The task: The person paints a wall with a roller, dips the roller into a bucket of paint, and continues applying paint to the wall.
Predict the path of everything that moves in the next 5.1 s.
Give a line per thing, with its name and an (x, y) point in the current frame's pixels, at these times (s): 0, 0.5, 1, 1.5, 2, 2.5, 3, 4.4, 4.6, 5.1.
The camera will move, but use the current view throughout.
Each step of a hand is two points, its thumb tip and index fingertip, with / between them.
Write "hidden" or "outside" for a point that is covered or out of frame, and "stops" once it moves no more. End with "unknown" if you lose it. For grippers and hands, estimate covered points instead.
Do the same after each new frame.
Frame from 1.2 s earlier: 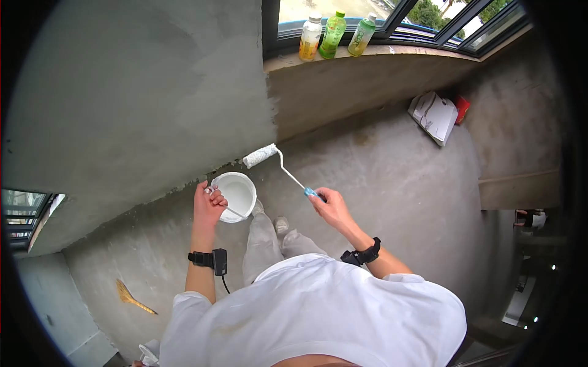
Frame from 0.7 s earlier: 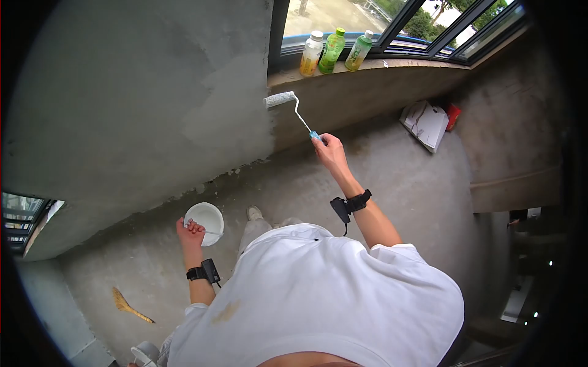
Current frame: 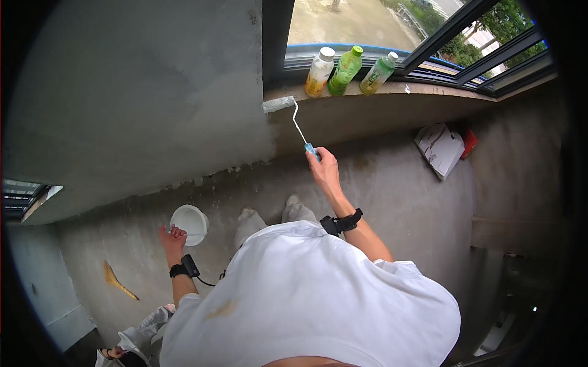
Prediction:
small paint roller with blue handle: (295, 112) (292, 118) (290, 118) (285, 117) (282, 119) (284, 113) (277, 118) (268, 128) (265, 122) (260, 129)
white paint bucket: (188, 225) (194, 222) (188, 231) (194, 235) (194, 232) (196, 237) (193, 239) (190, 237) (189, 237) (186, 231)
left hand: (164, 225)/(171, 227) (167, 221)/(175, 225) (164, 230)/(172, 234) (170, 234)/(177, 237) (176, 228)/(181, 233) (177, 233)/(183, 238) (175, 234)/(180, 239) (172, 232)/(177, 237) (171, 231)/(176, 236) (169, 228)/(173, 232)
right hand: (309, 154)/(312, 158) (306, 163)/(309, 167) (301, 163)/(302, 168) (297, 157)/(299, 165) (295, 161)/(296, 167) (297, 160)/(298, 165) (287, 156)/(289, 162) (274, 153)/(274, 158) (274, 157)/(275, 161) (265, 154)/(266, 160)

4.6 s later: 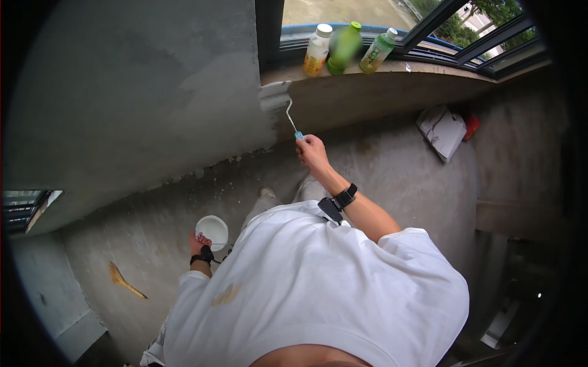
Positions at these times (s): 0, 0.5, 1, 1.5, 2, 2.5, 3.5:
small paint roller with blue handle: (288, 110) (281, 118) (290, 104) (292, 103) (297, 89) (300, 106) (296, 96)
right hand: (298, 140)/(299, 145) (287, 140)/(289, 145) (302, 140)/(303, 145) (305, 140)/(306, 144) (308, 130)/(308, 134) (311, 141)/(311, 145) (308, 139)/(308, 145)

